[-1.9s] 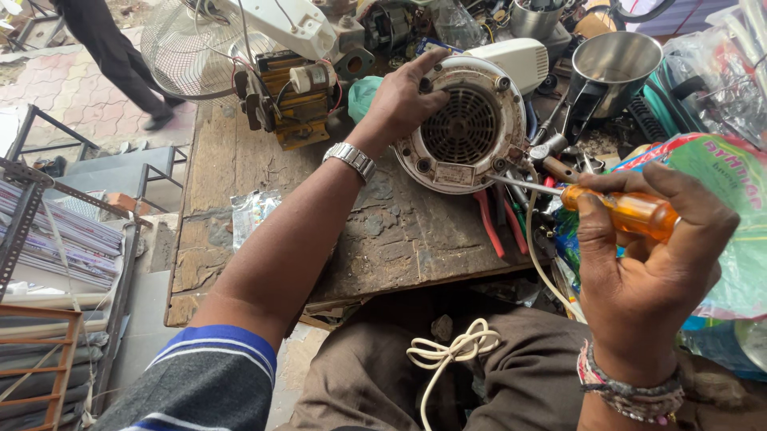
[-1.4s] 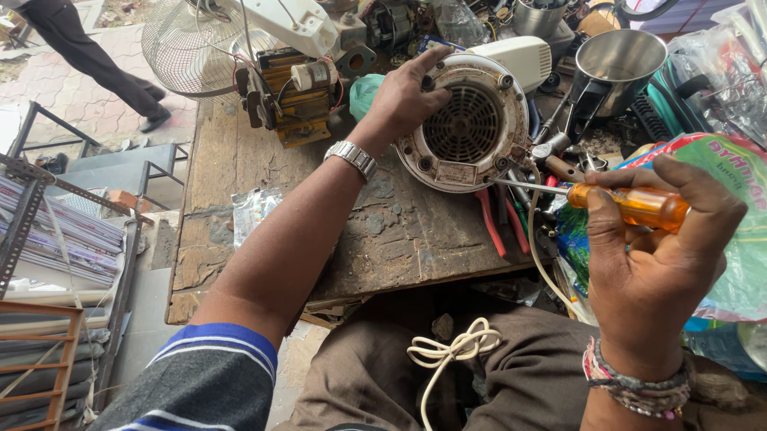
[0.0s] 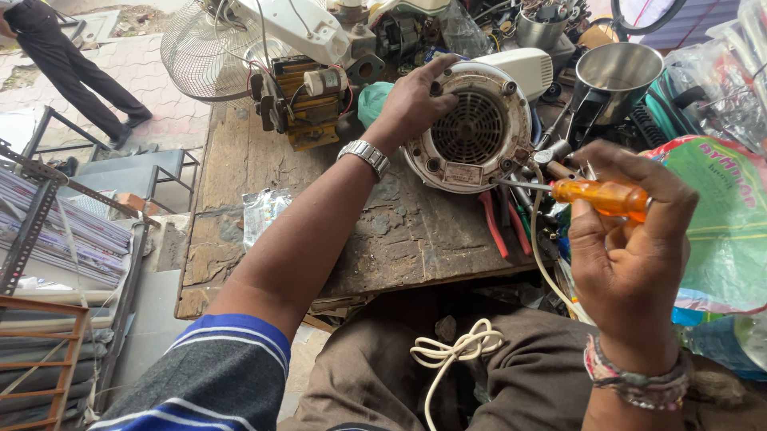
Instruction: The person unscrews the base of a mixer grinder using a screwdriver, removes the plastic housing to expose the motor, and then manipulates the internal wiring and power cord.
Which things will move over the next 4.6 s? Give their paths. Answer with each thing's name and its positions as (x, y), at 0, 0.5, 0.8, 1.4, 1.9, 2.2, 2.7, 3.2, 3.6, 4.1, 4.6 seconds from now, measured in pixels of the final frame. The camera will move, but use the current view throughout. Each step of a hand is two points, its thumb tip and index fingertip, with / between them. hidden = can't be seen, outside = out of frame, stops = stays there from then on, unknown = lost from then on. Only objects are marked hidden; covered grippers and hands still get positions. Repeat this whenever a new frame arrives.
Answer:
right hand: (570, 192)/(617, 165) (558, 192)/(621, 156) (547, 192)/(598, 160) (554, 193)/(598, 164) (553, 194)/(603, 161) (554, 195)/(600, 161) (554, 199)/(618, 155) (559, 190)/(611, 157) (561, 188)/(610, 151) (558, 193)/(618, 156) (556, 191)/(615, 157)

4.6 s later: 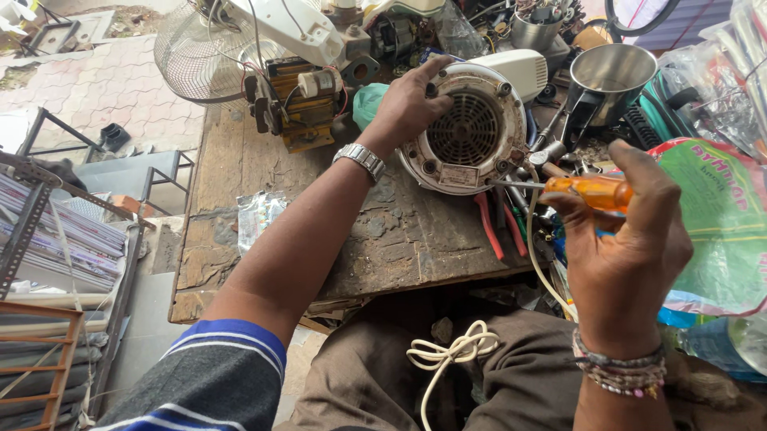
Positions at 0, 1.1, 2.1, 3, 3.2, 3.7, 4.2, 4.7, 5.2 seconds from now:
orange-handled screwdriver: (572, 189) (564, 199) (583, 190) (605, 198) (680, 203) (648, 209) (649, 220) stops
white mixer grinder base: (463, 129) (463, 129) (465, 130) (464, 130) (465, 130) (467, 130) (462, 133) (437, 154) (406, 197)
left hand: (450, 102)/(448, 55) (451, 103)/(448, 53) (451, 102)/(450, 56) (449, 102)/(450, 58) (452, 102)/(451, 56) (452, 104)/(452, 57) (445, 104)/(445, 58) (412, 137)/(427, 86) (361, 155)/(382, 175)
right hand: (555, 192)/(614, 157) (558, 207)/(580, 175) (568, 195)/(617, 161) (590, 191)/(668, 174) (656, 193)/(712, 190) (650, 229)/(654, 214) (503, 128)/(535, 102) (520, 143)/(470, 160) (446, 195)/(429, 191)

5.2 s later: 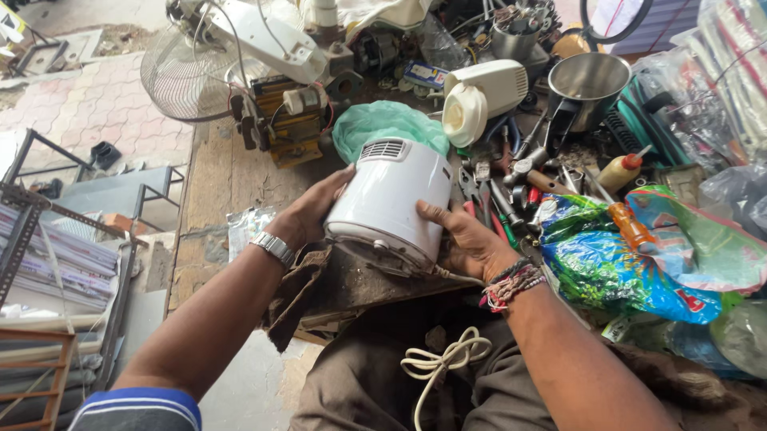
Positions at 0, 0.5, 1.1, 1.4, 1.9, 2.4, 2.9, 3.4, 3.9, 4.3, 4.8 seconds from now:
white mixer grinder base: (393, 206) (399, 206) (411, 200) (412, 197) (413, 206) stops
left hand: (348, 166)/(369, 185) (361, 135)/(389, 158) (351, 126)/(392, 137) (367, 120)/(386, 115) (432, 188)/(438, 170) (380, 134)/(430, 120) (364, 146)/(405, 143) (438, 179)/(409, 155) (435, 148)/(428, 136) (435, 169)/(431, 152) (419, 186)/(405, 157)
right hand: (429, 202)/(415, 199) (426, 210)/(429, 186) (447, 246)/(469, 145) (449, 241)/(468, 147) (453, 235)/(472, 157) (455, 237)/(472, 159) (456, 233)/(472, 156) (453, 234)/(469, 156) (456, 232)/(473, 160) (460, 234)/(474, 163) (457, 231)/(472, 157)

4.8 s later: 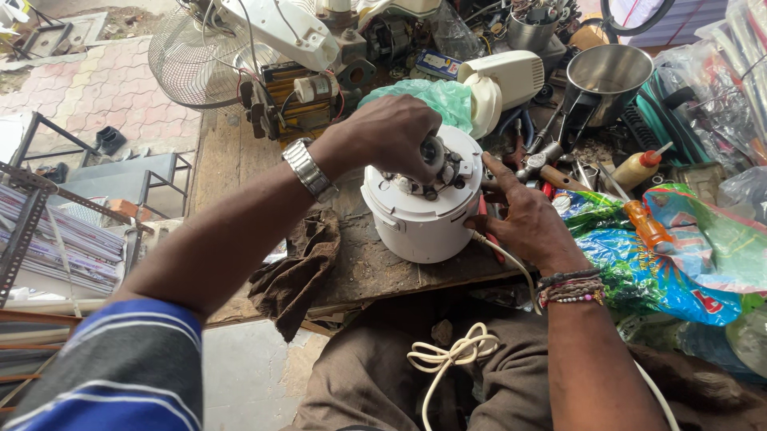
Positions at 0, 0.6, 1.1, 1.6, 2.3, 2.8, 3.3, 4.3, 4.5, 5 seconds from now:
bundled white power cord: (453, 353) (453, 353) (467, 358) (480, 322) outside (702, 20) (708, 87) (702, 286) (684, 215) (339, 129)
left hand: (427, 178)/(413, 148) (428, 161)/(455, 151) (453, 375)/(450, 355) (447, 348)/(441, 332) (466, 353)/(487, 288) (615, 420)/(630, 361) (278, 158)/(292, 157) (569, 338)/(577, 286) (484, 383)/(500, 335) (362, 206)/(351, 179)
right hand: (465, 225)/(483, 148) (474, 214)/(490, 152) (487, 196)/(493, 159) (475, 345)/(449, 266) outside outside (656, 109)/(681, 99) (640, 251)/(656, 229) (630, 275)/(648, 249) (487, 165)/(502, 147)

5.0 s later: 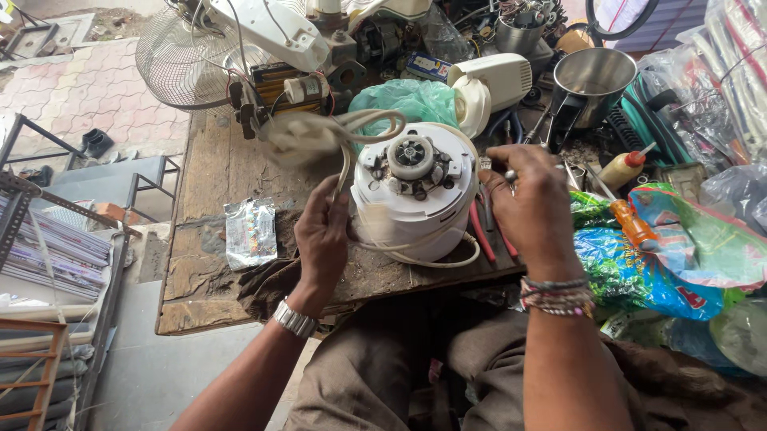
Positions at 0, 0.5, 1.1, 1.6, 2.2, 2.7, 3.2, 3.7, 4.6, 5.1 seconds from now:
bundled white power cord: (330, 132) (361, 106) (342, 133) (388, 108) (437, 115) (396, 82) (430, 85) (433, 105) (437, 116) (438, 110)
left hand: (353, 209)/(342, 181) (364, 149)/(360, 129) (314, 106)/(335, 119) (368, 118)/(381, 120) (427, 126)/(425, 107) (390, 106)/(399, 66) (425, 105)/(447, 87) (424, 88)/(434, 95) (426, 101)/(430, 126) (395, 89)/(402, 98)
right hand: (476, 167)/(490, 149) (476, 173)/(476, 156) (470, 174)/(477, 156) (482, 185)/(485, 162) (479, 172)/(474, 139) (481, 152)/(494, 113) (469, 201)/(468, 167) (455, 196)/(455, 171) (433, 167)/(445, 138) (431, 154)/(428, 128)

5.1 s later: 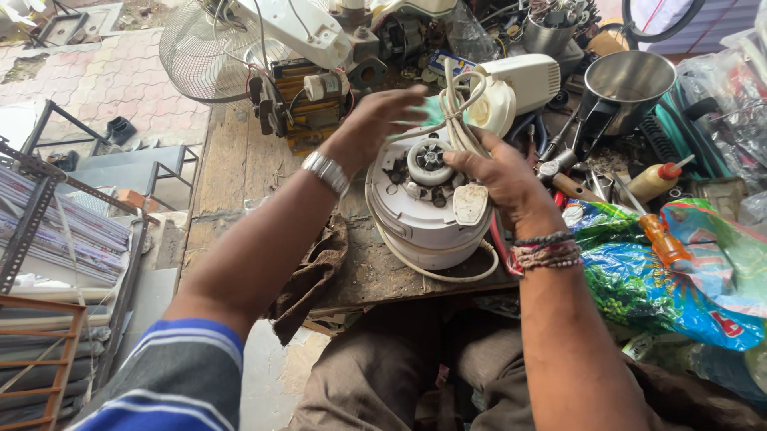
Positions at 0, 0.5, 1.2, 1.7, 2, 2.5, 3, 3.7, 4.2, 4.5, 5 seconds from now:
white mixer grinder base: (428, 200) (428, 199) (439, 198) (480, 199) (486, 199) (589, 177) (645, 205) (590, 166) (542, 177) (536, 195) (599, 185)
bundled white power cord: (459, 110) (457, 115) (488, 134) (626, 191) (631, 198) (647, 272) (651, 329) (737, 245) (690, 231) (671, 220) (708, 249)
green plastic bag: (425, 115) (425, 115) (425, 115) (425, 115) (425, 115) (425, 115) (421, 151) (448, 111) (464, 29) (623, 17) (566, 71)
left hand: (415, 88)/(421, 97) (347, 159)/(386, 156) (381, 160)/(405, 163) (437, 113)/(447, 123) (445, 127)/(450, 140) (464, 26)/outside (414, 129)/(425, 111) (494, 52)/(489, 58) (592, 34)/(586, 29) (556, 126)/(554, 102) (436, 181)/(430, 162)
right hand: (450, 156)/(447, 128) (456, 161)/(463, 136) (484, 198)/(471, 159) (584, 219)/(546, 198) (578, 224)/(545, 202) (613, 234)/(568, 195) (651, 250)/(609, 205) (641, 235)/(601, 185) (649, 236)/(606, 179) (639, 236)/(593, 179) (641, 240)/(586, 182)

